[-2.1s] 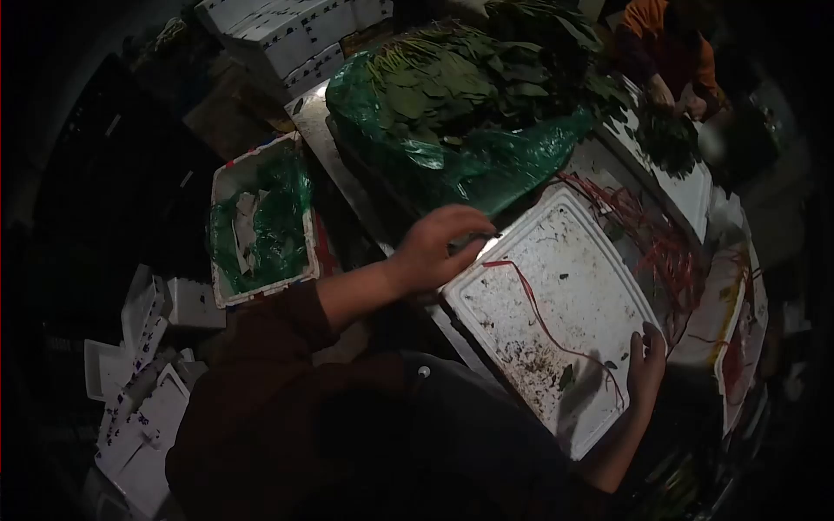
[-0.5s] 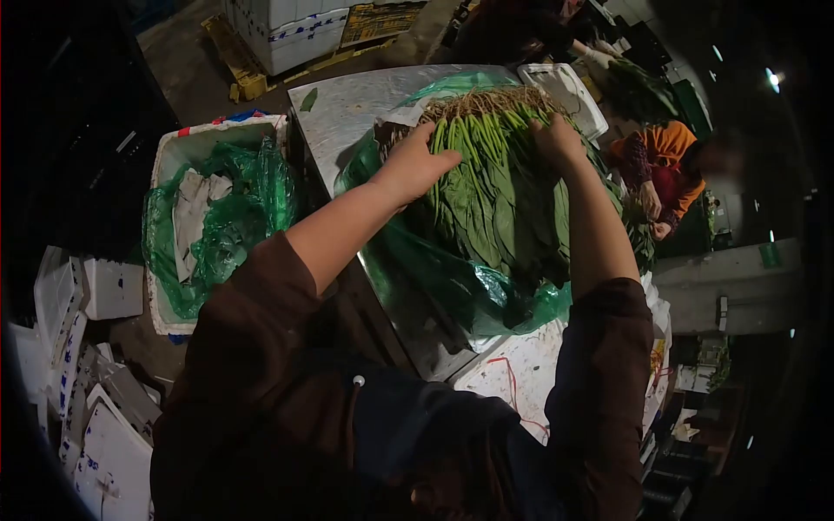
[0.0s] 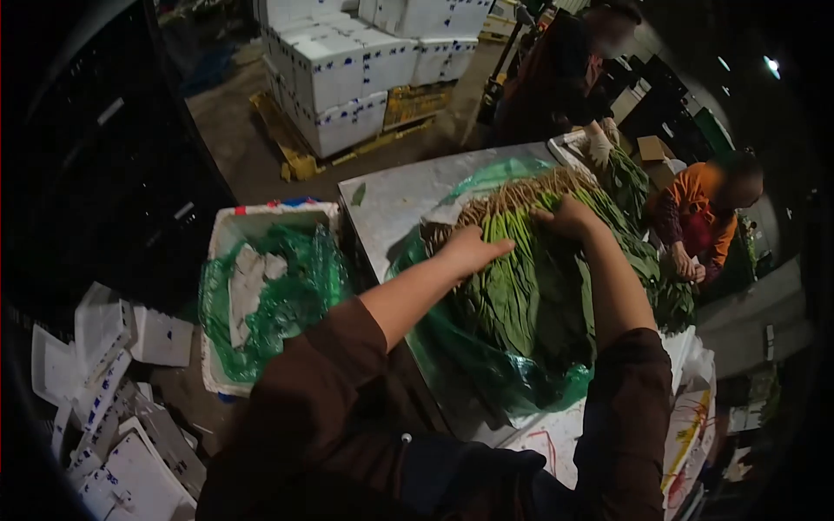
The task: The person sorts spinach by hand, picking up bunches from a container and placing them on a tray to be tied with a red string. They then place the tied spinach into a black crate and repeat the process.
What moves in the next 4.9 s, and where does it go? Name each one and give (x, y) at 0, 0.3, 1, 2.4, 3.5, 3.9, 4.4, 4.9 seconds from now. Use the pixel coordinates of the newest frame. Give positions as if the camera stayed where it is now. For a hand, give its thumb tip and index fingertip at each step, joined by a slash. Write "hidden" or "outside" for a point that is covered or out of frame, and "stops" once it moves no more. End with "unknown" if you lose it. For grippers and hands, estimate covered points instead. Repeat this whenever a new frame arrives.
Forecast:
spinach bunch: (524, 260) (519, 263) (519, 268) (564, 255) (617, 232) (628, 255) (673, 359) (661, 458)
left hand: (510, 245)/(481, 237) (518, 243)/(485, 221) (539, 232)/(523, 232) (568, 246)/(566, 224) (648, 210)/(648, 175) (625, 277)/(634, 234) (587, 412)/(608, 376) (652, 486)/(678, 472)
right hand: (531, 215)/(561, 206) (532, 224)/(559, 216) (539, 229)/(556, 204) (589, 244)/(576, 212) (668, 187)/(659, 186) (654, 250)/(649, 237) (626, 379)/(626, 351) (678, 477)/(690, 457)

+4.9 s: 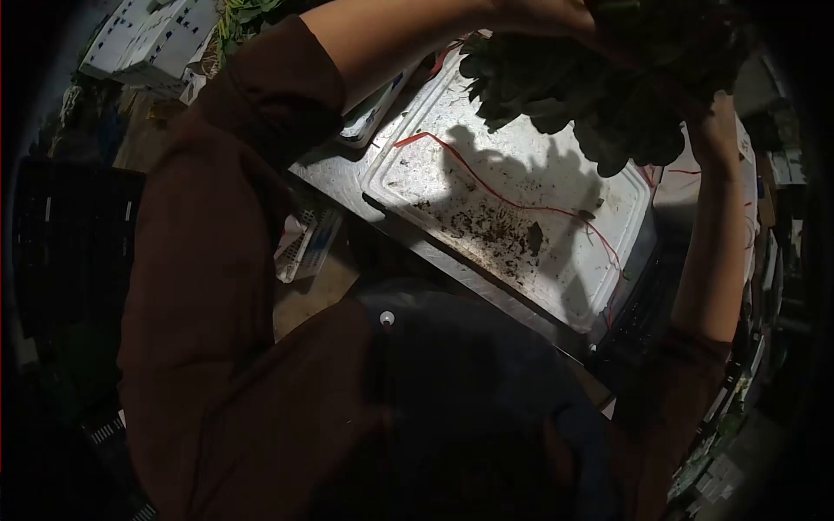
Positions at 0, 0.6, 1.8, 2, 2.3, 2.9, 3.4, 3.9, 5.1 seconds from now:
spinach bunch: (606, 78) (535, 167) (514, 155) stops
small spinach bunch: hidden hidden hidden (313, 183) (313, 183) (313, 174) (302, 235) (267, 182) (512, 169)
left hand: (593, 101)/(623, 51) (481, 168)/(514, 169) (265, 362)/(262, 355) (291, 369)/(289, 364) (305, 362)/(304, 358) (300, 362)/(299, 357) (268, 341)/(268, 336) (267, 286)/(283, 259) (466, 161)/(438, 178)
right hand: (659, 85)/(657, 52) (581, 219)/(553, 190) (322, 228)/(327, 214) (321, 210)/(325, 198) (326, 195)/(322, 188) (315, 172)/(311, 166) (311, 247)/(312, 252) (251, 251)/(258, 234) (597, 224)/(606, 232)

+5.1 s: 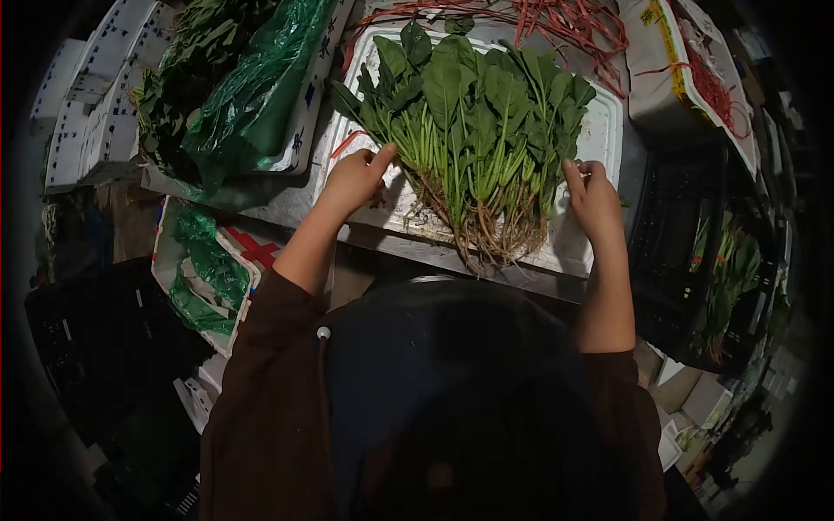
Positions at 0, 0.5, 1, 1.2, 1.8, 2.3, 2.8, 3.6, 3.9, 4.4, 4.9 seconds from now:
spinach bunch: (489, 150) (496, 139) (484, 136) (479, 137) (471, 136) (424, 111) (382, 118) stops
spinach bunch: hidden hidden hidden hidden hidden hidden (130, 132) (150, 108) (139, 111) (156, 121) (164, 116)
red string: (347, 143) (347, 143) (347, 143) (360, 143) (402, 144) (365, 134) (343, 132) stops
left hand: (395, 149)/(379, 174) (463, 130)/(438, 103) (412, 122)/(395, 135) (391, 136)/(389, 137) (383, 142)/(379, 137) (351, 151)/(353, 127) (161, 197)/(159, 186) (148, 129)/(149, 122) (147, 138)/(157, 127) (146, 136)/(147, 121) (148, 138)/(154, 127)
right hand: (562, 163)/(579, 166) (525, 174)/(541, 163) (525, 183)/(544, 184) (557, 176)/(579, 168) (422, 139)/(421, 138) (383, 135)/(373, 126) (130, 105)/(138, 70) (150, 119)/(155, 76) (125, 118)/(127, 97) (141, 131)/(149, 91) (159, 112)/(154, 80)

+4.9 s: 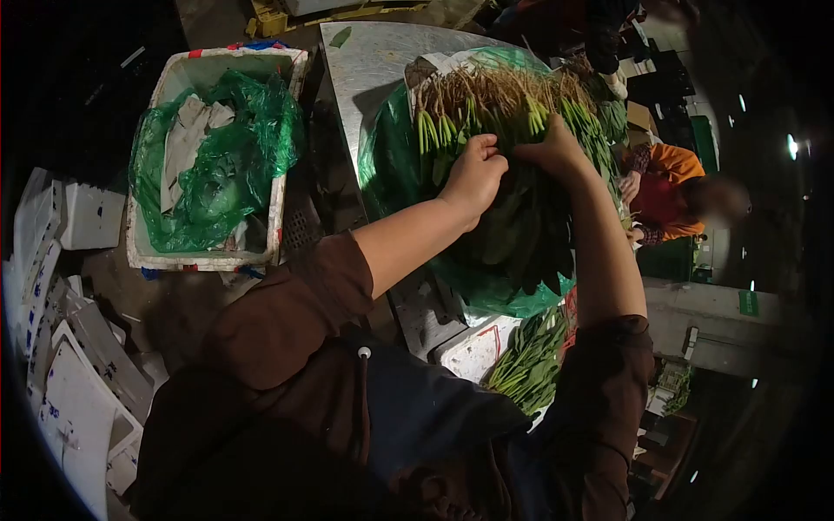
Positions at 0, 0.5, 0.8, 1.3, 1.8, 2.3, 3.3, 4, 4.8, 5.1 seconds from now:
spinach bunch: (519, 176) (513, 181) (512, 182) (502, 181) (554, 182) (615, 268) (571, 407) (542, 421) (537, 413) (533, 417)
left hand: (505, 163)/(496, 141) (495, 144)/(493, 143) (495, 139)/(498, 141) (471, 123)/(470, 140) (525, 163)/(541, 146) (593, 270)/(611, 246) (582, 362)/(595, 340) (546, 410)/(529, 404) (505, 432)/(499, 406) (511, 423)/(492, 406)
right hand: (518, 154)/(547, 124) (501, 144)/(550, 104) (498, 151)/(542, 123) (488, 160)/(537, 127) (530, 186)/(586, 141) (614, 259)/(633, 248) (603, 404)/(602, 396) (530, 415)/(537, 399) (508, 429)/(510, 420) (521, 440)/(534, 426)

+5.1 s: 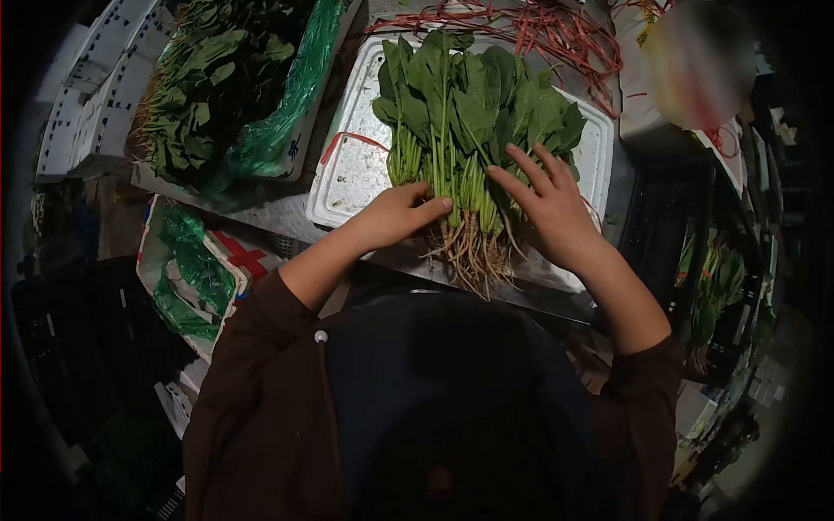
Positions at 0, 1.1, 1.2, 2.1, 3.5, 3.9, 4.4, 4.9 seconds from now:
spinach bunch: (414, 146) (414, 146) (414, 146) (414, 146) (414, 146) (414, 146) (414, 146) (464, 156)
spinach bunch: hidden (167, 147) (167, 149) (133, 161) outside (426, 102) (480, 165) (456, 165)
left hand: (448, 202)/(430, 202) (158, 153)/(157, 164) (159, 155)/(159, 167) (123, 170)/(128, 150) (160, 127)/(153, 117) (315, 103)/(339, 93) (463, 176)/(441, 135) (383, 149)/(389, 134)
right hand: (524, 209)/(490, 173) (142, 143)/(139, 99) (148, 143)/(139, 104) (118, 169)/(116, 139) unknown

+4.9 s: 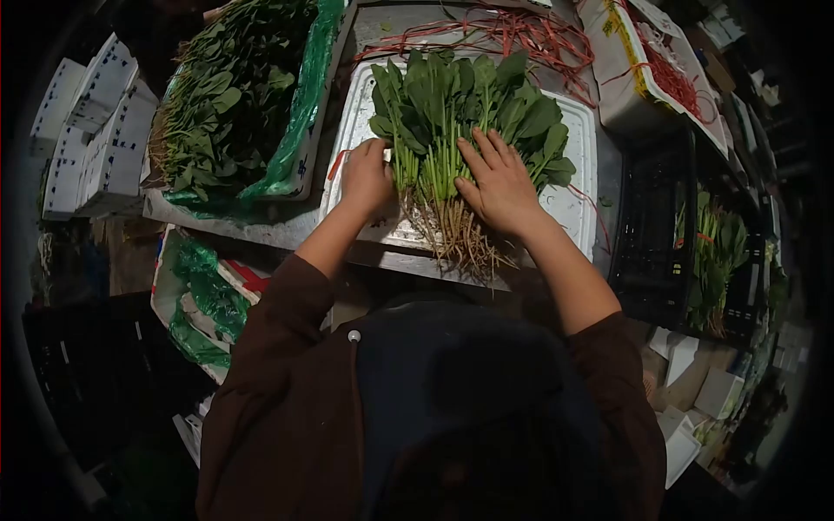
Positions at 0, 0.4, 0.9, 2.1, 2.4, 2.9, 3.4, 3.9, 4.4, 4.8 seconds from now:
spinach bunch: (456, 156) (465, 161) (465, 161) (465, 161) (463, 156) (464, 155) (467, 158) (479, 150) (487, 151) (477, 154)
red string: (339, 159) (377, 166) (368, 145) (368, 134) (412, 112) (459, 120) (444, 125) (464, 151) (462, 143) (467, 155)
left hand: (384, 159)/(387, 146) (374, 169)/(374, 163) (366, 153)/(373, 155) (362, 126)/(368, 134) (398, 112)/(406, 121) (481, 143)/(491, 142) (477, 134)/(479, 148) (473, 151)/(475, 146) (474, 138)/(462, 138) (433, 132)/(431, 145)
right hand: (462, 178)/(466, 138) (572, 172)/(575, 155) (574, 216)/(579, 212) (611, 178)/(607, 171) (463, 138)/(459, 131) (458, 110)/(456, 97) (477, 119)/(482, 117) (487, 147)/(488, 144) (494, 133)/(498, 131) (511, 144)/(520, 149)

